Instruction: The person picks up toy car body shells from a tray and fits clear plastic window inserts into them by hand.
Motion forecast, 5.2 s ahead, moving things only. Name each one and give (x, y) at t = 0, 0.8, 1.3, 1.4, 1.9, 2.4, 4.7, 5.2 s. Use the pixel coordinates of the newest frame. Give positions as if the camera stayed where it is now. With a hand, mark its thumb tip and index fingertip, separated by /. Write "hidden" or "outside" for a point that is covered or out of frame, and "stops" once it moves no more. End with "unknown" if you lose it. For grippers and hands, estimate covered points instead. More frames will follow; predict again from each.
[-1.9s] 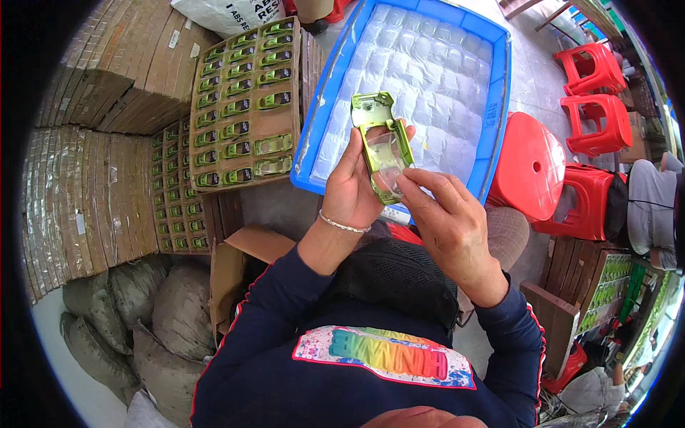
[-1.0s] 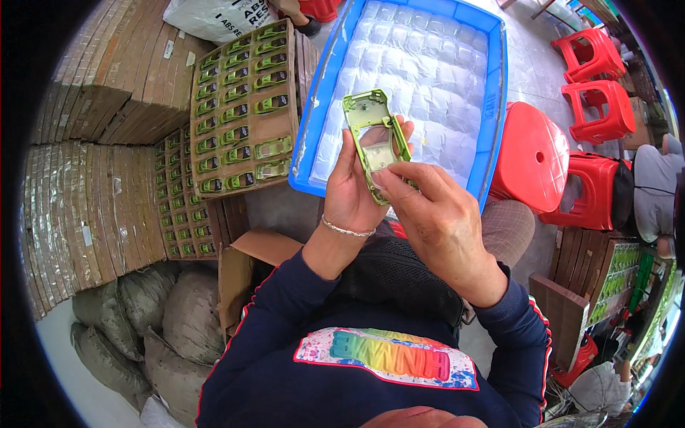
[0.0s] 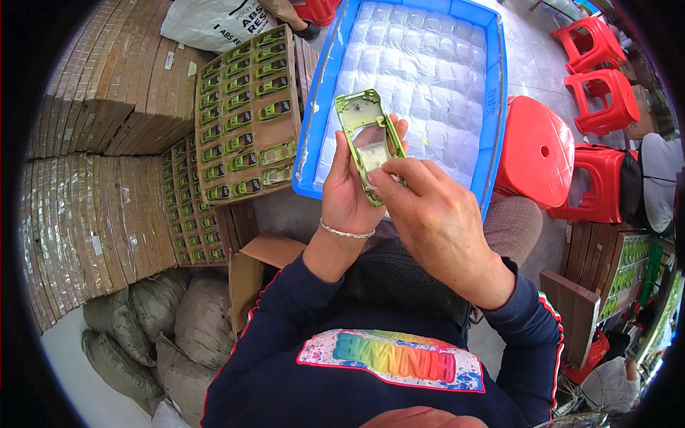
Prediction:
green toy car body shell: (369, 143) (376, 147) (375, 150) (374, 150) (376, 152) (357, 150) (388, 134) (386, 140)
clear plastic window insert: (372, 154) (377, 155) (376, 158) (375, 158) (377, 159) (364, 156) (391, 139) (391, 144)
right hand: (401, 207)/(384, 181) (405, 199)/(384, 184) (400, 191)/(386, 183) (400, 192)/(386, 183) (407, 196)/(388, 186) (392, 174)/(398, 150) (404, 148)/(405, 150) (409, 147)/(413, 154)

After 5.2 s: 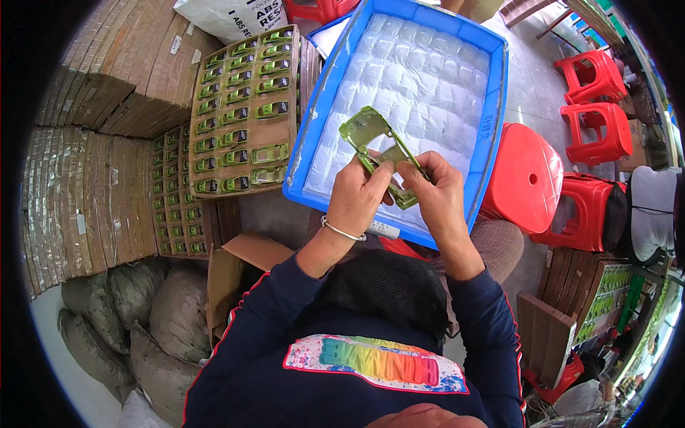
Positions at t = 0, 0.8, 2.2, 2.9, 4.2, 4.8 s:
green toy car body shell: (381, 155) (388, 159) (358, 159) (347, 151) (368, 154) (368, 156)
clear plastic window insert: (385, 159) (392, 164) (363, 160) (356, 157) (376, 158) (375, 161)
left hand: (389, 165)/(387, 167) (393, 161)/(394, 167) (350, 189)/(347, 121) (306, 151)/(343, 117) (319, 138)/(377, 125) (318, 141)/(379, 129)
right hand: (403, 165)/(406, 171) (408, 170)/(410, 173) (388, 175)/(396, 168) (393, 182)/(389, 167) (412, 192)/(408, 178) (412, 193)/(408, 179)

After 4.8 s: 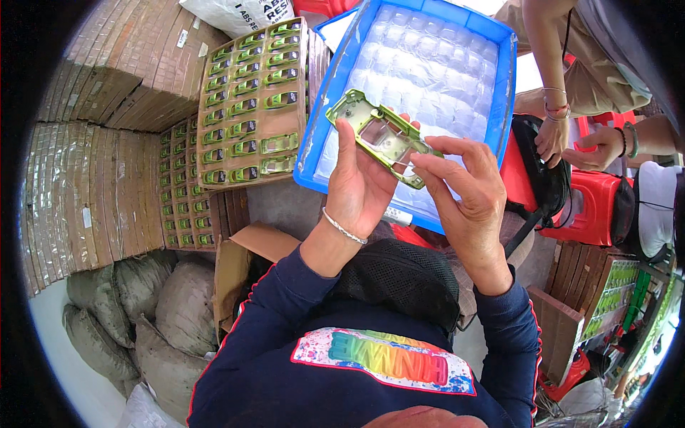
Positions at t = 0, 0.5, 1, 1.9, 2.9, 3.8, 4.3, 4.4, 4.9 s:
green toy car body shell: (381, 137) (382, 139) (424, 147) (298, 76) stops
clear plastic window insert: (389, 142) (388, 146) (419, 151) hidden hidden (301, 71) stops
left hand: (332, 121)/(392, 112) (329, 124)/(391, 113) (350, 134)/(392, 116) (351, 115)/(383, 105) (345, 136)/(360, 130) (345, 139)/(358, 131) stops
right hand: (427, 174)/(423, 158) (433, 184)/(422, 165) (457, 192)/(439, 151) (455, 182)/(458, 164) (434, 195)/(432, 184) (432, 200)/(428, 190) stops

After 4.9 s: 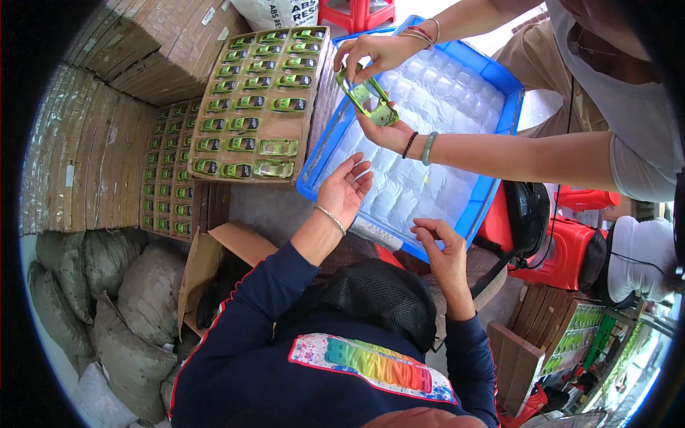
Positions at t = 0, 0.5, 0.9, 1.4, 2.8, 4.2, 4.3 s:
green toy car body shell: (367, 97) (367, 97) (367, 97) (367, 97) (361, 140) (251, 129) (247, 130)
clear plastic window insert: (361, 92) (361, 92) (361, 92) (361, 92) (358, 141) (247, 129) (243, 130)
left hand: (350, 161)/(361, 157) (349, 162)/(360, 158) (342, 158)/(352, 153) (335, 153)/(346, 151) (333, 144)/(347, 138) (233, 124)/(234, 119) (231, 127)/(232, 123)

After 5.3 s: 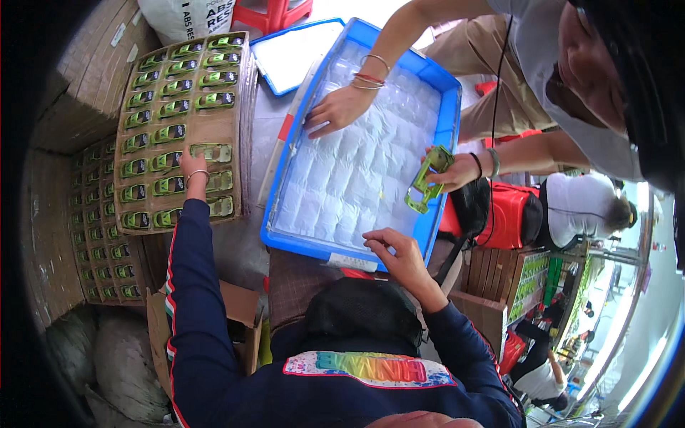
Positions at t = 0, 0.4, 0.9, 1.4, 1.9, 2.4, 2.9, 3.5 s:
green toy car body shell: (211, 153) (215, 152) (248, 173) stops
clear plastic window insert: (208, 153) (209, 148) (214, 153) (221, 161) stops
left hand: (199, 154)/(187, 146) (200, 152)/(198, 146) (227, 166)/(227, 155) (256, 179)/(256, 168) (266, 186)/(268, 174) (268, 186)/(270, 175) (267, 183)/(268, 172) (277, 181)/(279, 171)
right hand: (372, 245)/(368, 237) (381, 253)/(378, 245) (395, 264)/(391, 257) (395, 259)/(392, 252) (393, 257)/(390, 249) (392, 256)/(388, 249) (392, 252)/(389, 244) (593, 226)/(596, 213)

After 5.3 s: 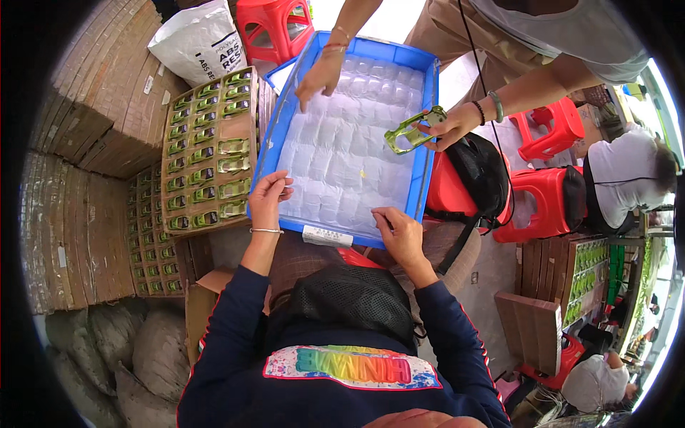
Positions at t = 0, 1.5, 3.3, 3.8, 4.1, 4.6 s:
right hand: (378, 217)/(379, 214) (377, 218)/(377, 215) (378, 218)/(378, 215) (377, 218)/(377, 215) (376, 217)/(377, 214) (385, 239)/(384, 233)

